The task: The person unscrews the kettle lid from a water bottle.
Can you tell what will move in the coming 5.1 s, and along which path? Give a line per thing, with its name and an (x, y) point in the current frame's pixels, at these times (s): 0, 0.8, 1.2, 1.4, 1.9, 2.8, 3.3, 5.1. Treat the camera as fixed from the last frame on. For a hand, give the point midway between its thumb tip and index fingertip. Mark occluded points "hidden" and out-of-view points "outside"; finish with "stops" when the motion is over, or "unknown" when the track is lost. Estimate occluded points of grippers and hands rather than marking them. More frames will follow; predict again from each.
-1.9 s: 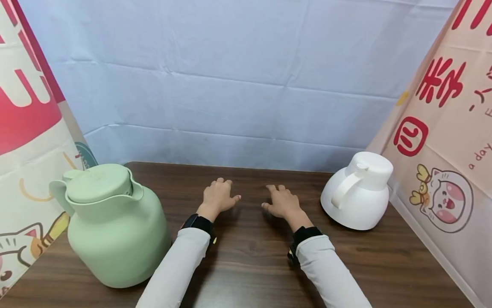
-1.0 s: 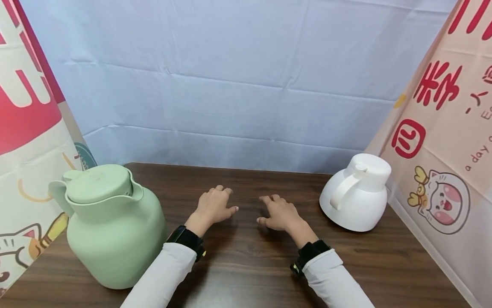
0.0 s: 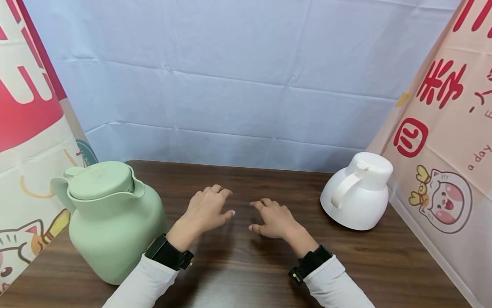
left hand: (239, 204) (230, 186) (223, 177) (212, 168) (184, 159) (116, 154) (89, 159) (65, 183)
right hand: (255, 215) (242, 221) (235, 225) (233, 226) (227, 229) (215, 237) (214, 237) unknown

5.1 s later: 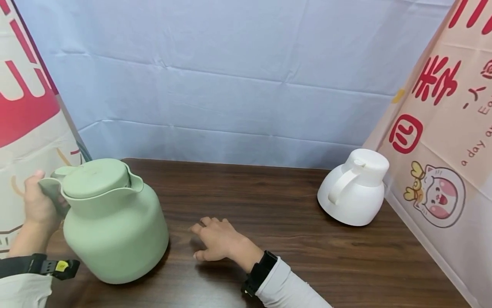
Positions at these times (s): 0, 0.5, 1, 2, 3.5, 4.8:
green thermos kettle: (115, 226) (119, 225) (124, 224) (167, 221) (219, 215) (254, 211)
green and white kettle lid: (95, 178) (101, 177) (107, 176) (160, 175) (217, 170) (257, 166)

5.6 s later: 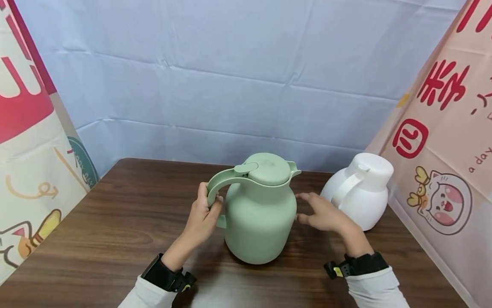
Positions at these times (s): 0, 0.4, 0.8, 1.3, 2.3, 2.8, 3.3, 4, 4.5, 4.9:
left hand: (225, 196) (225, 196) (225, 196) (225, 196) (231, 195) stops
right hand: (301, 206) (304, 192) (305, 180) (295, 169) (255, 166) (255, 158) (255, 162) (259, 172) (270, 181) (295, 178)

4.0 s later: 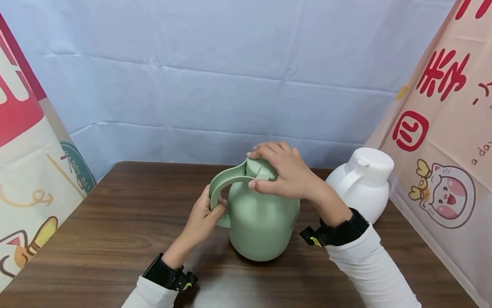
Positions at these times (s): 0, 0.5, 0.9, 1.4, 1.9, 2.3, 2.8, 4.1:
right hand: (255, 172) (266, 181) (292, 177) (299, 180) (300, 162) (294, 155) (274, 147) (245, 172)

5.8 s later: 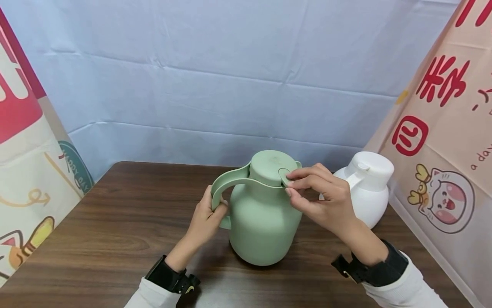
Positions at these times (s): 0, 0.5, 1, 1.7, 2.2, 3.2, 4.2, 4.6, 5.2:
right hand: (296, 191) (310, 175) (310, 167) (302, 157) (303, 157) (285, 146) (271, 165) (260, 171) (263, 166)

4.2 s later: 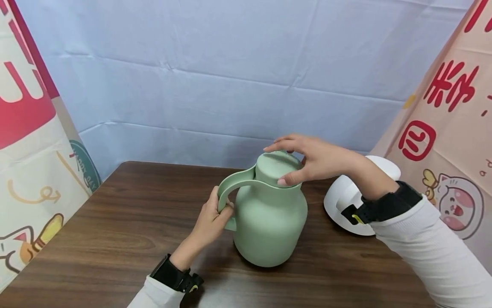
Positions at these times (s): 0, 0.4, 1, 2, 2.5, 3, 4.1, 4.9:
green and white kettle lid: (278, 168) (276, 168) (279, 167) (296, 155) (314, 160) (339, 164) (355, 199) (366, 184)
right hand: (278, 167) (266, 172) (270, 168) (293, 157) (306, 156) (333, 166) (349, 192) (380, 179)

